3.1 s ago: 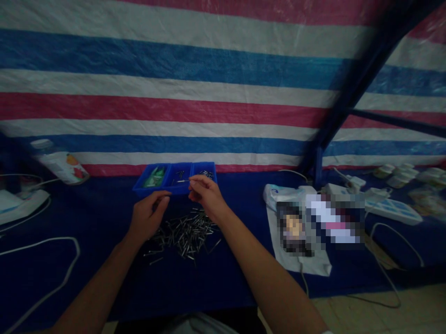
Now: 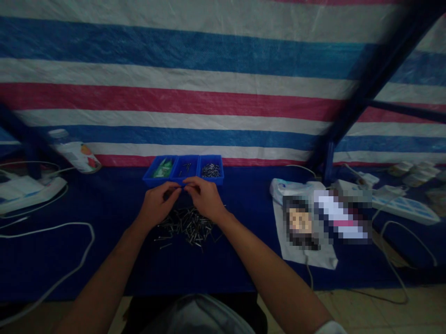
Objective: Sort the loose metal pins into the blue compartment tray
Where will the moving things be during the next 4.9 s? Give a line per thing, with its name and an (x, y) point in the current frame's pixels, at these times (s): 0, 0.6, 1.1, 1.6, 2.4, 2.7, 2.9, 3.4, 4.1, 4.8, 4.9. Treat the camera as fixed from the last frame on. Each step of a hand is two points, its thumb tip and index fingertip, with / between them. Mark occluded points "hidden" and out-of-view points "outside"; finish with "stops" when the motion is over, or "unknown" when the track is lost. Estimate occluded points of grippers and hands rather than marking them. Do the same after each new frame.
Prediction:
silver metal pin: (183, 187) (207, 170) (215, 169) hidden hidden hidden hidden hidden hidden hidden hidden
silver metal pin: hidden hidden hidden hidden hidden hidden hidden (188, 185) (211, 170) hidden hidden
right hand: (186, 187)/(180, 182) (211, 168)/(211, 178) (218, 168)/(218, 177) (217, 169)/(218, 178) (204, 200)/(199, 198) (204, 201)/(199, 197) (202, 201)/(198, 198) (194, 185)/(187, 183) (216, 169)/(216, 175) (214, 166)/(212, 172) (207, 171)/(207, 177)

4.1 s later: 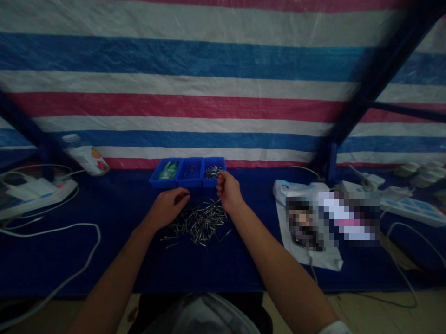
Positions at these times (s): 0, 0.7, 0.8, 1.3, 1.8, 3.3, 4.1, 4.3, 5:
right hand: (220, 171)/(220, 177) (218, 168)/(215, 174) (211, 173)/(211, 179) (208, 202)/(204, 198) (206, 204)/(202, 199) (218, 169)/(221, 176) (222, 164)/(215, 174) (207, 188)/(208, 190) (204, 200)/(197, 193)

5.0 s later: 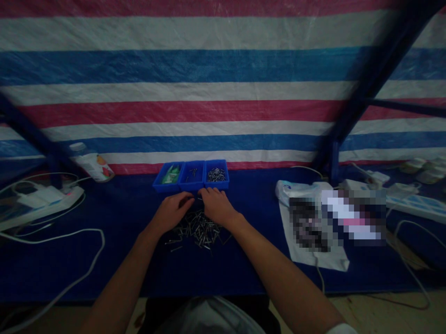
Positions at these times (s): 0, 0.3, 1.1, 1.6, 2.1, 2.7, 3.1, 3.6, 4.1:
silver metal pin: hidden hidden (193, 193) (195, 182) hidden hidden hidden hidden hidden
left hand: (194, 199)/(195, 198) (191, 196)/(189, 205) (192, 197)/(190, 199) (191, 195)/(190, 198) (192, 197)/(192, 199) (193, 211)/(197, 210) (197, 207)/(197, 207) (198, 201)/(199, 202) (189, 191)/(183, 196)
right hand: (207, 202)/(200, 195) (202, 202)/(192, 197) (194, 186)/(201, 198) (202, 179)/(202, 183) (210, 175)/(211, 184) (205, 210)/(199, 211) (205, 200)/(196, 201) (192, 191)/(183, 193) (189, 197)/(185, 195)

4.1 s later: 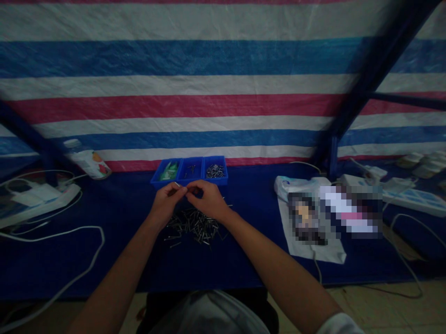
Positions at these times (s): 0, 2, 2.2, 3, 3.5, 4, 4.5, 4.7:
silver metal pin: (185, 187) (207, 174) (212, 172) hidden hidden hidden hidden hidden
left hand: (187, 188)/(182, 193) (174, 179)/(171, 187) (175, 179)/(170, 188) (175, 180)/(171, 189) (182, 186)/(179, 194) (185, 189)/(182, 196) (189, 208)/(194, 206) (189, 209)/(195, 208)
right hand: (187, 193)/(183, 191) (214, 170)/(215, 179) (216, 170)/(216, 178) (212, 171)/(212, 178) (237, 186)/(239, 190) (244, 194)/(243, 193) (206, 206)/(201, 205) (204, 206)/(201, 206)

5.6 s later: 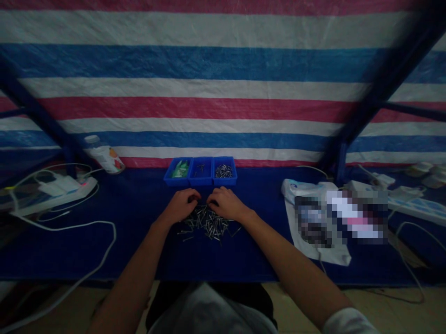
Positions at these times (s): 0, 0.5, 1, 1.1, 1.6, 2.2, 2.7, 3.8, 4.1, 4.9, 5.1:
silver metal pin: hidden hidden hidden hidden hidden hidden hidden hidden hidden (209, 184) (223, 171)
left hand: (194, 200)/(201, 200) (199, 203)/(202, 204) (205, 199)/(204, 199) (205, 198)/(205, 200) (200, 193)/(202, 198) (197, 188)/(200, 195) (200, 192)/(200, 196) (196, 207)/(203, 203) (196, 206)/(204, 202) (197, 204)/(204, 200) (199, 203)/(204, 201)
right hand: (210, 204)/(208, 204) (212, 202)/(209, 204) (216, 195)/(212, 195) (214, 196)/(210, 195) (206, 194)/(203, 194) (206, 189)/(205, 193) (208, 181)/(213, 191) (218, 204)/(210, 200) (217, 203)/(208, 201) (213, 180)/(210, 178) (226, 169)/(226, 174)

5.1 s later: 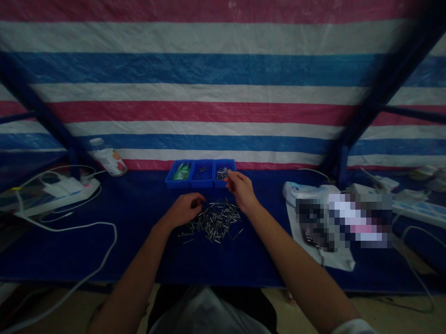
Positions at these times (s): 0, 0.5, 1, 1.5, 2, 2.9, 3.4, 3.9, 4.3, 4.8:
silver metal pin: hidden hidden (213, 202) (208, 200) (207, 194) (218, 179) hidden hidden hidden hidden
left hand: (200, 206)/(205, 203) (197, 201)/(202, 199) (198, 203)/(203, 200) (206, 201)/(206, 201) stops
right hand: (227, 171)/(227, 176) (234, 171)/(234, 179) (217, 202)/(214, 200) (215, 198)/(213, 199) (210, 190)/(213, 195) (223, 175)/(223, 182) (223, 178)/(223, 182) (218, 197)/(216, 196) (220, 203)/(214, 197) (218, 200)/(209, 192)

